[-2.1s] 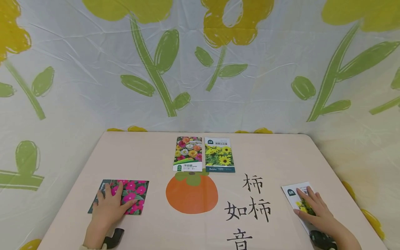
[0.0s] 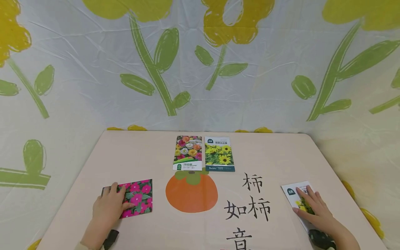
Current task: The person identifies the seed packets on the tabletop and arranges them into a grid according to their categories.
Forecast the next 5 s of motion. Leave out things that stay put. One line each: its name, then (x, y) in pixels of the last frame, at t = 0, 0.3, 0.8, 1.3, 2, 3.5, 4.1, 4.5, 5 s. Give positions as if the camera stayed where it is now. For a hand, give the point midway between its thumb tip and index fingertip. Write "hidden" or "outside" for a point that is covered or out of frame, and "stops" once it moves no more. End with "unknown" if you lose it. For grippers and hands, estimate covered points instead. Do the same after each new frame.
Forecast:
pink flower seed packet: (125, 199) (125, 198) (126, 198) (126, 199) (131, 200) (138, 203) (140, 205) (142, 207) (144, 208)
left hand: (136, 197) (139, 196) (146, 200) (146, 202) (150, 202) (155, 202) (159, 202) (160, 204) (161, 208)

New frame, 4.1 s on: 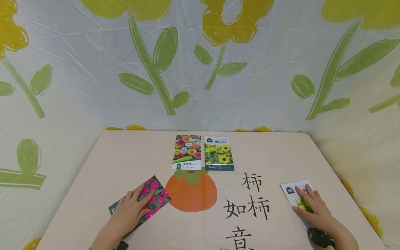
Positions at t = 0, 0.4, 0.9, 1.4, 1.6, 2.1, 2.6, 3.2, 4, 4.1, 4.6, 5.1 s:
pink flower seed packet: (140, 205) (142, 206) (143, 208) (143, 208) (143, 208) (146, 208) (149, 208) (154, 209) (158, 209) (158, 209) (159, 208) (162, 208)
left hand: (158, 202) (159, 204) (160, 208) (161, 208) (161, 208) (163, 207) (166, 207) (170, 206) (172, 207) (172, 207) (174, 206) (176, 205)

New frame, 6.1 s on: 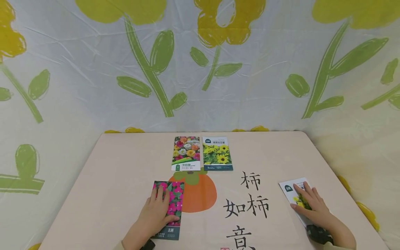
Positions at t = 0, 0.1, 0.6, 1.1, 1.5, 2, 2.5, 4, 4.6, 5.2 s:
pink flower seed packet: (166, 209) (166, 209) (168, 208) (170, 207) (171, 207) (173, 206) (175, 205) (186, 199) stops
left hand: (180, 206) (180, 206) (182, 206) (185, 204) (185, 204) (187, 203) (189, 202) (198, 195) (200, 196) (198, 199)

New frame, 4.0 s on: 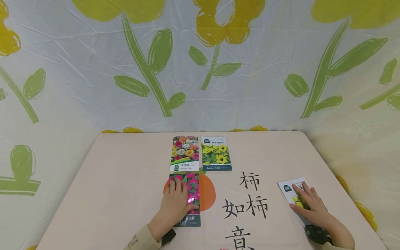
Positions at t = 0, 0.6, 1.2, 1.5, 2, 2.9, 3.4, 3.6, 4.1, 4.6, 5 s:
white seed packet with yellow flowers: (304, 203) (304, 203) (304, 203) (300, 203) (296, 203) (290, 204) (285, 204) (284, 204) (280, 204) stops
right hand: (298, 195) (298, 194) (298, 194) (295, 194) (292, 193) (285, 191) (281, 191) (279, 191) (276, 191) (273, 192) (275, 196)

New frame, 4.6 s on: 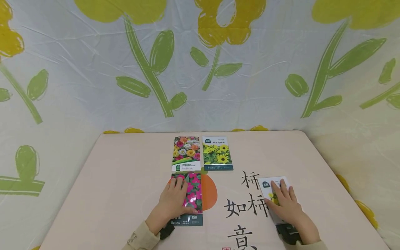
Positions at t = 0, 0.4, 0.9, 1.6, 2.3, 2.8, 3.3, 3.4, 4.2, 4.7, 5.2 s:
white seed packet with yellow flowers: (279, 203) (279, 202) (279, 202) (276, 202) (270, 202) (265, 202) (260, 202) (258, 202) (249, 201) (245, 201) (241, 200)
right hand: (274, 191) (277, 195) (280, 202) (276, 199) (267, 199) (262, 199) (256, 200) (254, 199) (243, 200) (239, 200) (236, 199)

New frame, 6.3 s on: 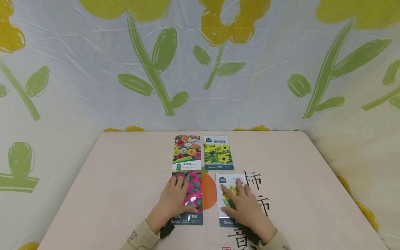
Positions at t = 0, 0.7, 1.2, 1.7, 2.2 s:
white seed packet with yellow flowers: (233, 199) (227, 199) (224, 199) stops
right hand: (228, 197) (221, 197) (218, 197) stops

